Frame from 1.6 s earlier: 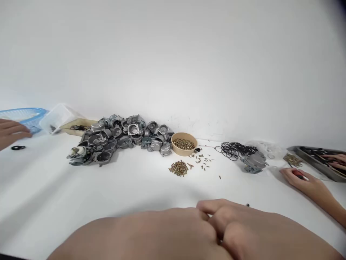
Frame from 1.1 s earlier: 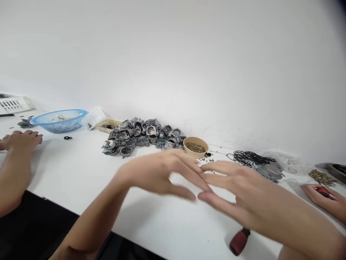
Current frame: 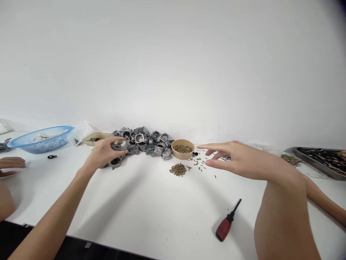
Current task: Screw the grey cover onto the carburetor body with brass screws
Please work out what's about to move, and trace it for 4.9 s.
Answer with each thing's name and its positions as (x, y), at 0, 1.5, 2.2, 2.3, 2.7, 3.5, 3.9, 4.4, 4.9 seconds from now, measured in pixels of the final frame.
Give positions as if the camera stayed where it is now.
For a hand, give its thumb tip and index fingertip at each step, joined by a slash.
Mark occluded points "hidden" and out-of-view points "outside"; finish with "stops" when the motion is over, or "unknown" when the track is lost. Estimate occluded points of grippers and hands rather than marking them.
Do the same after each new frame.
carburetor body with white float: (118, 146) (176, 183) (176, 183) (176, 183) (176, 183) (176, 183) (176, 183) (177, 183) (173, 187)
grey metal cover: (140, 138) (140, 138) (150, 131) (156, 135) (164, 149) (164, 154) (176, 153) (183, 166) (177, 181)
black rubber O-ring: hidden hidden hidden hidden hidden (214, 152) (201, 146) stops
left hand: (128, 150)/(125, 141) (142, 143)/(143, 132) (155, 133)/(151, 122) (161, 137)/(157, 126) (165, 152)/(166, 142) (167, 158)/(166, 149) (174, 150)/(178, 153) (175, 182)/(179, 163) (175, 192)/(174, 187)
right hand: (207, 160)/(198, 147) (205, 157)/(198, 144) (182, 150)/(176, 135) (173, 153)/(174, 127) (169, 155)/(168, 144) (216, 142)/(221, 135) (174, 165)/(168, 137) (180, 171)/(167, 149) (173, 188)/(164, 180)

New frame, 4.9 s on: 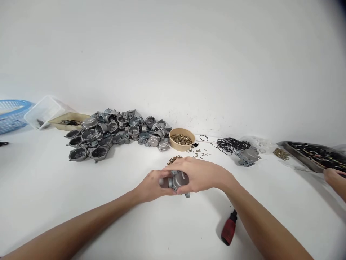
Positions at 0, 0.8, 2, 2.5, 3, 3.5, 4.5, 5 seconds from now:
carburetor body with white float: (173, 185) (179, 187) stops
small brass screw: hidden hidden (186, 165) (189, 170) (191, 178) (189, 175) stops
small brass screw: hidden hidden (174, 171) (174, 193) hidden hidden (177, 192) hidden
left hand: (177, 193)/(175, 184) (169, 165)/(174, 162) (173, 169)/(175, 172) (175, 191)/(177, 195) (179, 190)/(178, 191) (180, 194)/(178, 193) (174, 187)/(178, 197) (178, 191)/(182, 197)
right hand: (178, 192)/(165, 182) (190, 165)/(183, 162) (188, 165)/(185, 166) (193, 170)/(194, 171) (194, 178)/(195, 181) (192, 177)/(191, 177) (191, 173)/(193, 176) (191, 172)/(192, 176)

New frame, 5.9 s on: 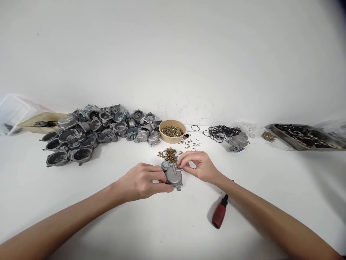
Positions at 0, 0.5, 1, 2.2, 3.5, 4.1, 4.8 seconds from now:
red and black screwdriver: (221, 211) (221, 211) (221, 211) (221, 211) (191, 146) (181, 154) (180, 161)
left hand: (166, 182)/(172, 188) (167, 185)/(165, 188) (164, 183)/(164, 186) (170, 190)/(172, 167) (176, 191)/(171, 168) stops
right hand: (181, 166)/(181, 169) (183, 169)/(182, 172) (184, 168)/(183, 173) (198, 176)/(191, 179) (190, 155)/(186, 125) (182, 163)/(172, 140) (185, 167)/(169, 154)

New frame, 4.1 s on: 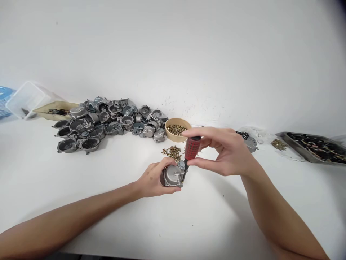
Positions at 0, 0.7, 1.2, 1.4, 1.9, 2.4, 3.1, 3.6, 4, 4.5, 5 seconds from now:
red and black screwdriver: (191, 152) (191, 159) (194, 153) (195, 153) (193, 148) (195, 154) (195, 152) (192, 152) (189, 153) (193, 151) (204, 150)
left hand: (179, 189)/(175, 166) (179, 188)/(175, 165) (176, 182)/(173, 162) (176, 183)/(173, 161) (177, 182)/(173, 161) (177, 183)/(173, 161) (178, 185)/(173, 162) (178, 185)/(173, 162) (177, 185)/(174, 161) (178, 183)/(172, 160) (168, 188)/(173, 160)
right hand: (190, 161)/(183, 137) (194, 166)/(180, 151) (193, 162)/(185, 144) (195, 163)/(185, 143) (191, 160)/(184, 134) (198, 160)/(188, 143) (191, 162)/(183, 138) (191, 161)/(183, 137) (188, 161)/(181, 144) (188, 159)/(185, 142) (197, 157)/(200, 135)

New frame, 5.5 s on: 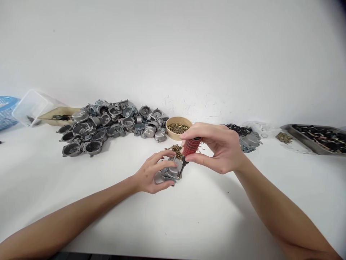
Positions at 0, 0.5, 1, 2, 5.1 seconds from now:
left hand: (173, 183)/(177, 167) (174, 181)/(177, 167) (178, 192)/(177, 167) (178, 187)/(176, 168) (177, 186)/(176, 166)
right hand: (187, 157)/(182, 140) (189, 155)/(180, 135) (195, 152)/(182, 137) (197, 153)/(184, 148) unknown

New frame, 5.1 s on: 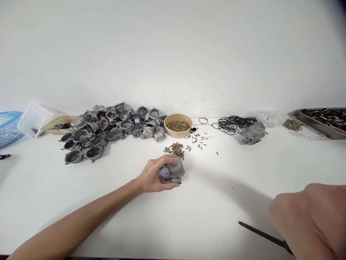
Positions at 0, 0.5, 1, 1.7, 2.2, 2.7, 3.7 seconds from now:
carburetor body with white float: (171, 176) (170, 175) (170, 175) (173, 174) (271, 161) (273, 153) (263, 146)
grey metal cover: (174, 168) (174, 167) (174, 167) (176, 168) (278, 153) (280, 145) (266, 142)
left hand: (178, 186)/(175, 166) (177, 185)/(175, 165) (176, 186)/(176, 165) (168, 179)/(174, 153) (174, 170)/(175, 170) stops

